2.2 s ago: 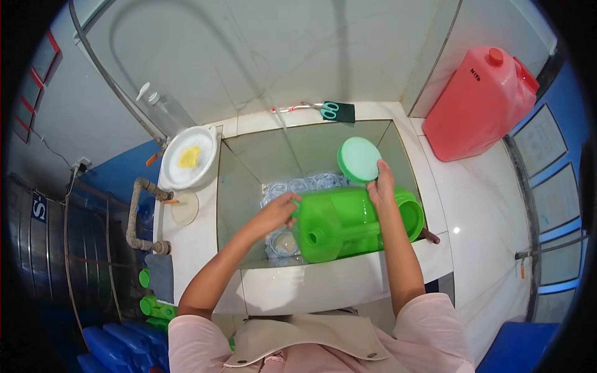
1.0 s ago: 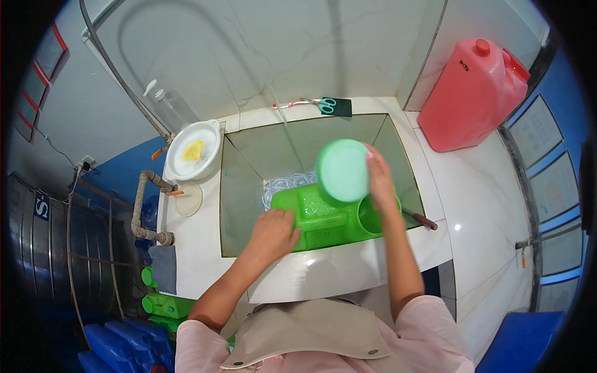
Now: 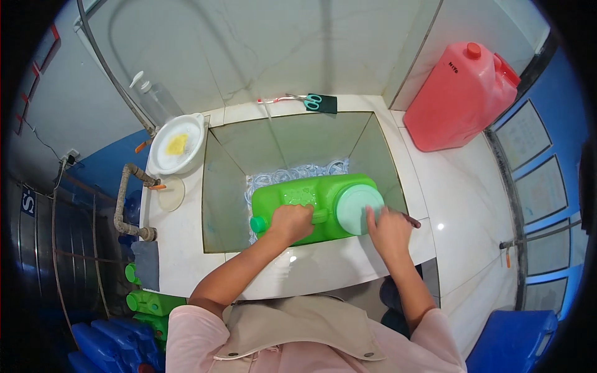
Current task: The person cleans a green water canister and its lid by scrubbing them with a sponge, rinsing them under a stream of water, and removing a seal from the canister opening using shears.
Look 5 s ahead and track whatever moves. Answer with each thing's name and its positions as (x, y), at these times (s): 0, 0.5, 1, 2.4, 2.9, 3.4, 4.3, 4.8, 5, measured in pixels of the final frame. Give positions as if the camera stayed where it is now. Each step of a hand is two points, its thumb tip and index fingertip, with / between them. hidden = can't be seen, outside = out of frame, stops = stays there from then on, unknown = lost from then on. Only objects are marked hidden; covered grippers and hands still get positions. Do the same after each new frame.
green water canister: (315, 209) (313, 211) (249, 192) (117, 287) (127, 290) stops
large round green lid: (359, 209) (356, 211) (241, 142) (135, 272) (147, 276) stops
small green screw cap: (258, 224) (258, 222) hidden hidden hidden (153, 312) hidden hidden hidden
green water canister: hidden hidden hidden (213, 338) (213, 338) (230, 353) (126, 357) (286, 185) (326, 191)
large round green lid: hidden hidden hidden (183, 351) (202, 350) (217, 349) hidden (362, 167) (379, 186)
small green screw cap: hidden hidden hidden hidden hidden outside (220, 338) (193, 225) (271, 201)
large printed plastic lid seal: hidden hidden hidden hidden hidden hidden hidden (331, 184) (360, 196)
left hand: (308, 222)/(305, 216) (303, 223)/(300, 216) (213, 214)/(209, 200) (144, 292)/(145, 293) (158, 292)/(152, 292) (231, 360)/(228, 359) unknown
right hand: (363, 214)/(382, 197) (371, 199)/(376, 187) (365, 202)/(372, 158) (175, 306)/(172, 305) (194, 301)/(191, 300) (217, 313)/(216, 311) (222, 260)/(213, 253) (399, 150)/(391, 145) (387, 135)/(381, 134)

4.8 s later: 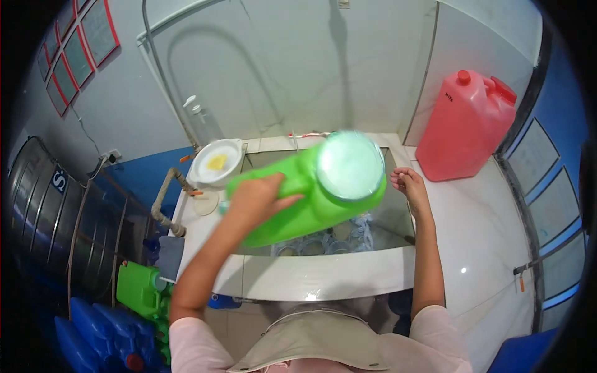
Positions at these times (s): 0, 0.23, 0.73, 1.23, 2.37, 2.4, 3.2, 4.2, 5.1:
green water canister: (303, 198) (341, 215) (343, 233) (343, 233) (353, 228) (353, 227) (350, 227) (349, 225) (336, 224)
large round green lid: (350, 166) (381, 202) (390, 213) (397, 223) stops
small green screw cap: (225, 208) (290, 213) (317, 226) (317, 226) (315, 227) (314, 225) (315, 226) (317, 225) (254, 208)
teal-handled scissors: (333, 138) (333, 138) (334, 138) (329, 140) (338, 193) (338, 191) (341, 190) (341, 190) (272, 229)
large printed plastic lid seal: (336, 192) (369, 216) hidden hidden (382, 226) stops
small clear plastic cap seal: hidden (291, 217) (323, 225) (323, 225) (320, 227) (320, 226) hidden hidden (251, 205)
left hand: (296, 200)/(277, 186) (346, 218)/(333, 208) (235, 162)/(230, 157) (198, 159)/(189, 165) (316, 230)/(304, 231) (315, 231)/(303, 232) (320, 226)/(308, 226) (321, 237)/(318, 221) (260, 211)/(256, 202)
right hand: (402, 175)/(395, 171) (394, 164)/(389, 164) (341, 144)/(344, 141) (337, 144)/(339, 140) (339, 204)/(346, 200) (339, 204)/(346, 200) (341, 202)/(349, 201) (342, 203)/(349, 203) (283, 227)/(283, 246)

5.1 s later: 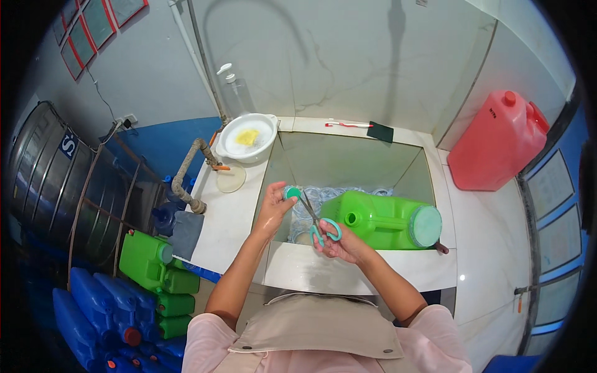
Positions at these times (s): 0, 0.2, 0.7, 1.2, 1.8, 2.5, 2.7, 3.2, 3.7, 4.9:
green water canister: (378, 221) (378, 221) (378, 221) (378, 221) (378, 221) (378, 222) (349, 219) (325, 219) stops
large round green lid: (425, 226) (425, 226) (425, 226) (425, 226) (425, 226) (425, 227) (382, 221) (331, 220) (341, 224) (329, 222)
small green screw cap: (292, 194) (288, 194) (297, 206) (294, 203) (291, 186) (240, 204) (228, 209) stops
teal-handled scissors: (317, 222) (311, 221) (314, 209) (288, 205) (319, 156) (439, 199) (397, 188) (342, 209) (347, 180) (333, 200)
large printed plastic lid seal: (412, 226) (412, 226) (412, 226) (412, 226) (412, 226) (413, 227) (367, 222) (331, 202) (352, 229) (320, 205)
small clear plastic cap seal: (287, 190) (284, 190) (295, 203) (301, 190) (308, 177) hidden hidden hidden hidden hidden
left hand: (295, 197)/(291, 187) (291, 198)/(287, 182) (298, 212)/(294, 187) (295, 212)/(294, 187) (295, 193)/(294, 180) (255, 203)/(249, 196) (316, 202)/(316, 193) (323, 206)/(321, 198) (341, 217)/(338, 198) (320, 214)/(313, 207)
right hand: (323, 218)/(319, 238) (319, 216)/(312, 236) (306, 218)/(312, 222) (302, 208)/(302, 198) (315, 166)/(319, 165) (435, 203)/(437, 200) (398, 200)/(401, 196) (331, 210)/(340, 202) (341, 180)/(335, 182) (324, 212)/(333, 200)

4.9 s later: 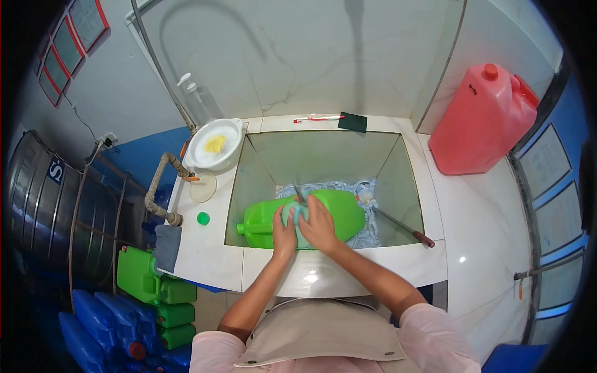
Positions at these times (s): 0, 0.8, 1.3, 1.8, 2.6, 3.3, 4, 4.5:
large round green lid: (298, 225) (297, 226) (260, 224) (253, 216) (219, 214) (216, 188) (239, 169) (221, 151)
teal-handled scissors: (302, 201) (300, 196) (280, 236) (262, 228) (208, 202) (222, 165) (330, 126) (289, 137)
large printed plastic lid seal: (289, 208) (286, 210) (245, 207) (238, 197) (196, 195) (195, 184) (288, 134) hidden
left hand: (292, 216)/(285, 209) (290, 217)/(281, 213) (255, 211)/(248, 201) (247, 202)/(242, 192) (229, 201)/(228, 192) (227, 194)/(228, 185) (236, 181)/(231, 163) (216, 167)/(215, 154)
right hand: (293, 215)/(303, 201) (295, 208)/(303, 198) (287, 225)/(287, 246) (264, 230)/(268, 248) (236, 202)/(229, 191) (238, 174)/(238, 168) (327, 131)/(329, 129) (298, 145)/(304, 140)

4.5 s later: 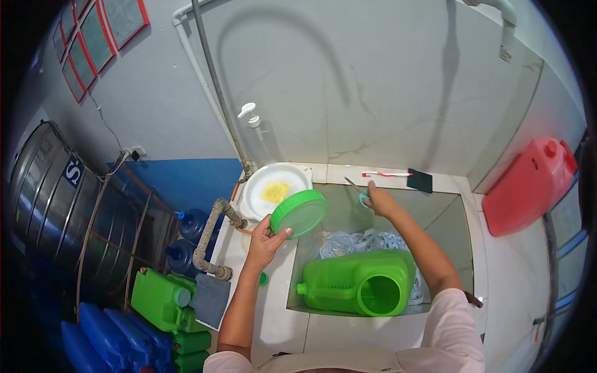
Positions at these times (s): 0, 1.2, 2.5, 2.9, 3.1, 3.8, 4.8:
green water canister: (356, 283) (356, 283) (359, 281) (380, 270) (381, 266) (369, 249) (350, 263)
large round green lid: (299, 214) (328, 233) (255, 258) stops
teal-handled scissors: (361, 194) (349, 178) stops
yellow sponge: (275, 192) (338, 213) (363, 226) (422, 229) hidden hidden (388, 226)
left hand: (292, 231)/(288, 213) (303, 221)/(326, 217) (340, 301)/(336, 283) (388, 283)/(373, 273) (394, 271)/(378, 260) (355, 235)/(340, 243) (318, 241)/(310, 254)
right hand: (366, 200)/(371, 195) (331, 230)/(335, 223) (363, 232)/(367, 223) (407, 247)/(411, 244) (413, 233)/(414, 231) (358, 261)/(356, 252) (381, 235)/(385, 229)

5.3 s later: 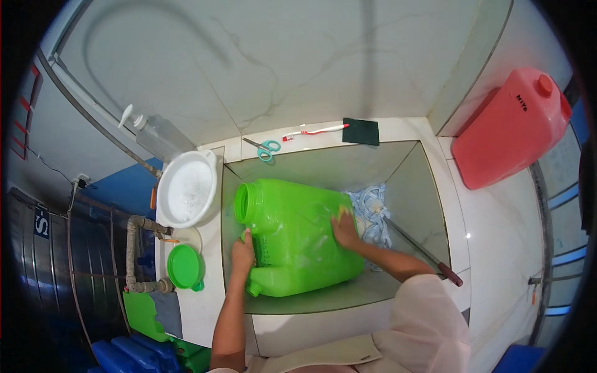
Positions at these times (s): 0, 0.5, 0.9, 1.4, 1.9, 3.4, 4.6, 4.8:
green water canister: (298, 239) (295, 240) (301, 239) (319, 232) (323, 237) (298, 246) (321, 237) (317, 237)
yellow sponge: (342, 213) (302, 190) (279, 190) (363, 221) (338, 169) (284, 199) (364, 172) (354, 179)
left hand: (248, 229)/(248, 245) (246, 230)/(242, 242) (252, 231)/(253, 241) (302, 216)/(294, 203) (306, 221)/(295, 207) (242, 227)/(242, 230) (310, 227)/(289, 221) (313, 232)/(294, 233)
right hand: (326, 224)/(337, 211) (288, 200)/(294, 185) (277, 207)/(280, 190) (357, 212)/(348, 218) (335, 176)/(338, 171) (284, 224)/(291, 203) (356, 189)/(360, 169) (340, 190)/(354, 172)

